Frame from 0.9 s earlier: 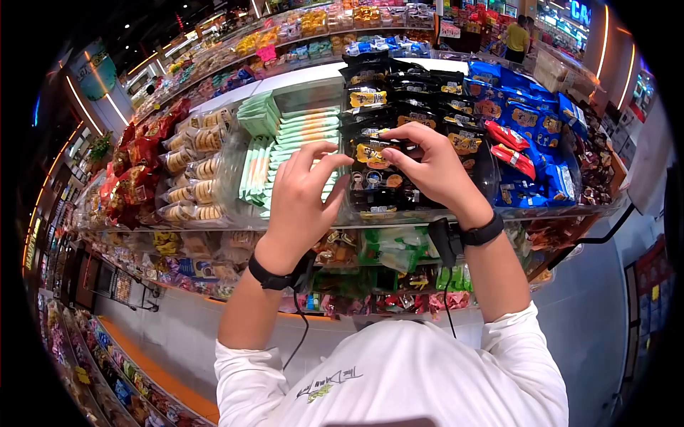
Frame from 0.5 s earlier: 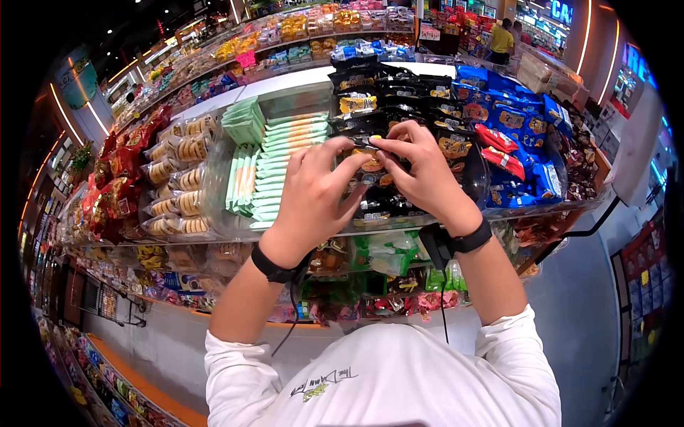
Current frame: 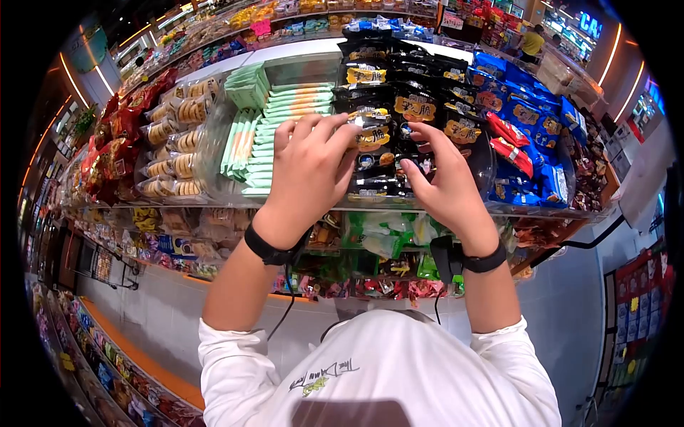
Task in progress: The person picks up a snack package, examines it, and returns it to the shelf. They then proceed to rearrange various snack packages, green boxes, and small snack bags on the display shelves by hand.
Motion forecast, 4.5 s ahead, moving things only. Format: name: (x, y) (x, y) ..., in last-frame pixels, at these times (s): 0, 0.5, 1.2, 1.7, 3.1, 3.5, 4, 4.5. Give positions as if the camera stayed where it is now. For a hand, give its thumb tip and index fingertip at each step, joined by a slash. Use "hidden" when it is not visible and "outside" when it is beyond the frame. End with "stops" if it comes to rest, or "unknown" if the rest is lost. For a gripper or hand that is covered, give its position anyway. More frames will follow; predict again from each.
red snack bag: (508, 130) (508, 130) (508, 130) (508, 130) (501, 86) (501, 94) (512, 116) (545, 144)
red snack bag: (512, 157) (512, 157) (512, 157) (512, 157) (528, 121) (557, 181) stops
blue snack bag: (524, 113) (524, 113) (524, 113) (524, 113) hidden (533, 129) (544, 130) (522, 124)
left hand: (350, 156)/(357, 130) (380, 225)/(386, 188) (441, 251)/(437, 249) (518, 248)/(522, 243) (496, 94)/(481, 79) (494, 104)/(490, 86) (504, 121)/(518, 100) (536, 159)/(552, 141)
right hand: (407, 162)/(412, 124) (400, 195)/(402, 178) (517, 254)/(521, 252) (563, 196)/(571, 182) (514, 112)/(523, 114) (534, 146)/(529, 118) (558, 131)/(549, 99) (547, 132)/(540, 113)

